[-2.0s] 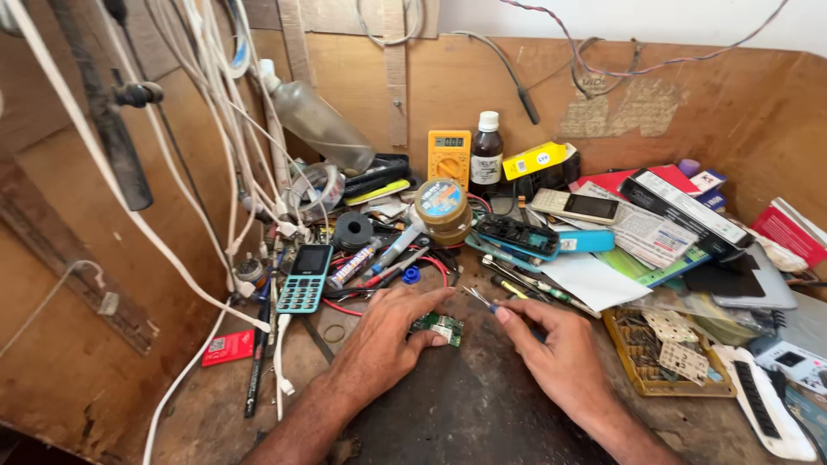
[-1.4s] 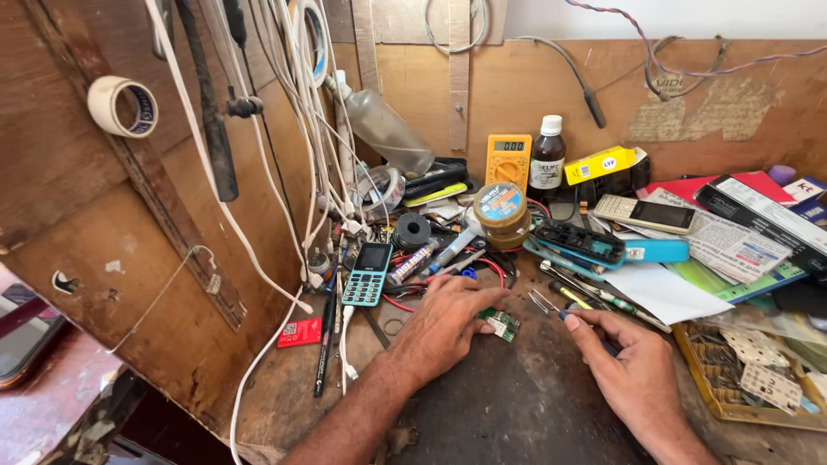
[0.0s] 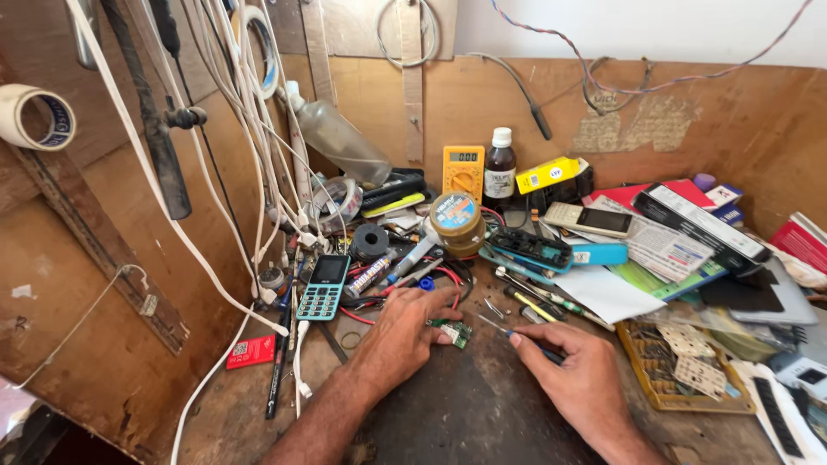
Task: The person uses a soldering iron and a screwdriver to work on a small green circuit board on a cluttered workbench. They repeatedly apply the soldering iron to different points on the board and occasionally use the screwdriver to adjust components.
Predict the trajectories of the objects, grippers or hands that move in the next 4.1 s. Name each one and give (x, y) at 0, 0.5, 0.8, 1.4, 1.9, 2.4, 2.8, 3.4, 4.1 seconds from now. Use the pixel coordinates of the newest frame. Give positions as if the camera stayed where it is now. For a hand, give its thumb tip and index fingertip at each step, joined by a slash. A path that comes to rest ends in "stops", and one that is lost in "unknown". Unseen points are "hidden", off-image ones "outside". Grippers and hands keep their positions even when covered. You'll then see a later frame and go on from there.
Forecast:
small blue and black screwdriver: (517, 337) (516, 360) (512, 354) (505, 361) (507, 361) (509, 355) (509, 358) (507, 356) (497, 353)
right hand: (521, 348)/(525, 340) (511, 355)/(515, 347) (508, 359)/(511, 347) (504, 373)/(505, 357) (505, 375)/(506, 360) (509, 359)/(511, 343) (505, 366)/(509, 345) (507, 367)/(509, 350) (507, 378)/(495, 352)

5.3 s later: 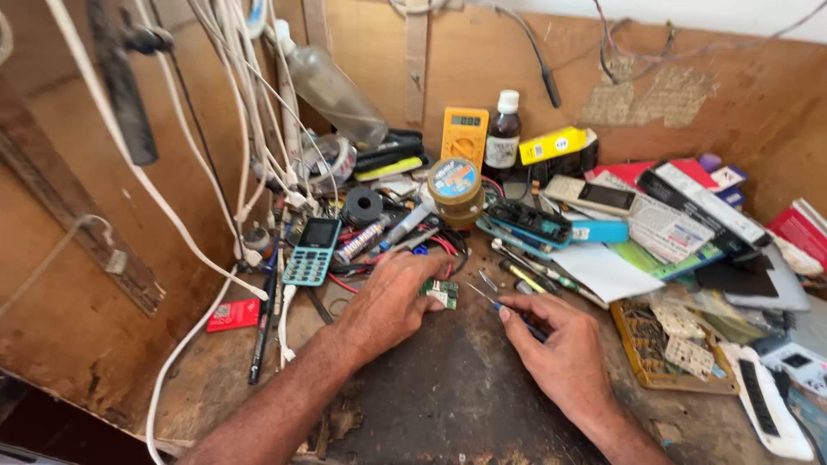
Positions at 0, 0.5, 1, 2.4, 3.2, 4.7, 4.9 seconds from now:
small blue and black screwdriver: (505, 310) (496, 311) (498, 314) (498, 323) (498, 316) (518, 286) (518, 284)
left hand: (441, 307)/(453, 260) (434, 300)/(445, 261) (432, 300)/(445, 265) (432, 301)/(443, 267) (431, 301)/(444, 266) (436, 297)/(432, 272) (442, 287)/(439, 265)
right hand: (506, 315)/(506, 301) (499, 315)/(497, 301) (496, 324)/(493, 305) (496, 327)/(493, 307) (492, 325)/(490, 305) (517, 299)/(516, 280) (520, 296)/(518, 282)

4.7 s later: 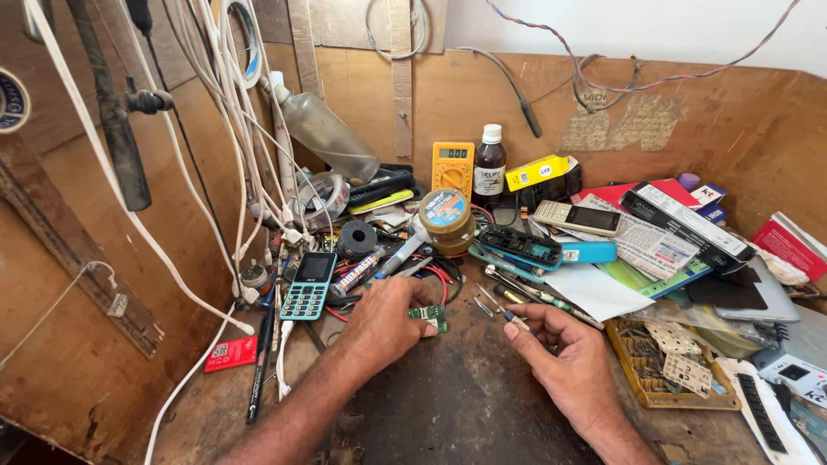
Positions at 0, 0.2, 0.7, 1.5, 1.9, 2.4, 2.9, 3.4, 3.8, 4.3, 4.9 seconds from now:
small green circuit board: (425, 318) (422, 325) (416, 334) stops
small blue and black screwdriver: (512, 318) (512, 316) (494, 323) (493, 330) (491, 328) (486, 329) stops
right hand: (512, 331)/(510, 312) (514, 328)/(512, 314) (498, 332)/(493, 318) (495, 344)/(492, 321) (494, 345)/(490, 323) (493, 342)/(487, 321) (490, 344)/(483, 324) stops

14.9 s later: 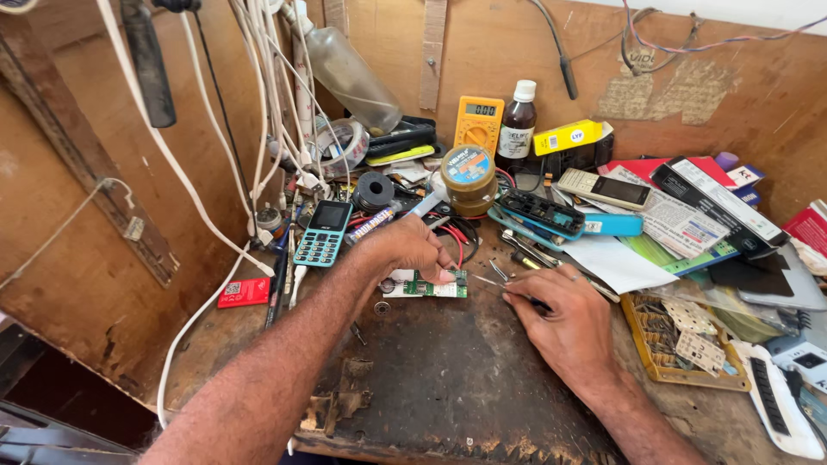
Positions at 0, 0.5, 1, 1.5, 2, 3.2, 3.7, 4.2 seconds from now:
small blue and black screwdriver: (513, 292) (502, 287) (500, 289) (532, 281) (527, 275) (519, 282) stops
left hand: (441, 283)/(444, 266) (442, 285)/(446, 266) (444, 285)/(447, 267) (447, 281)/(452, 265) (376, 202)/(385, 199) (378, 236)/(378, 221) (277, 234)/(270, 212) (292, 211)/(285, 191)
right hand: (506, 300)/(509, 286) (504, 299)/(507, 293) (502, 303)/(504, 292) (523, 282)/(532, 269) (522, 280)/(532, 268) (512, 291)/(524, 274) stops

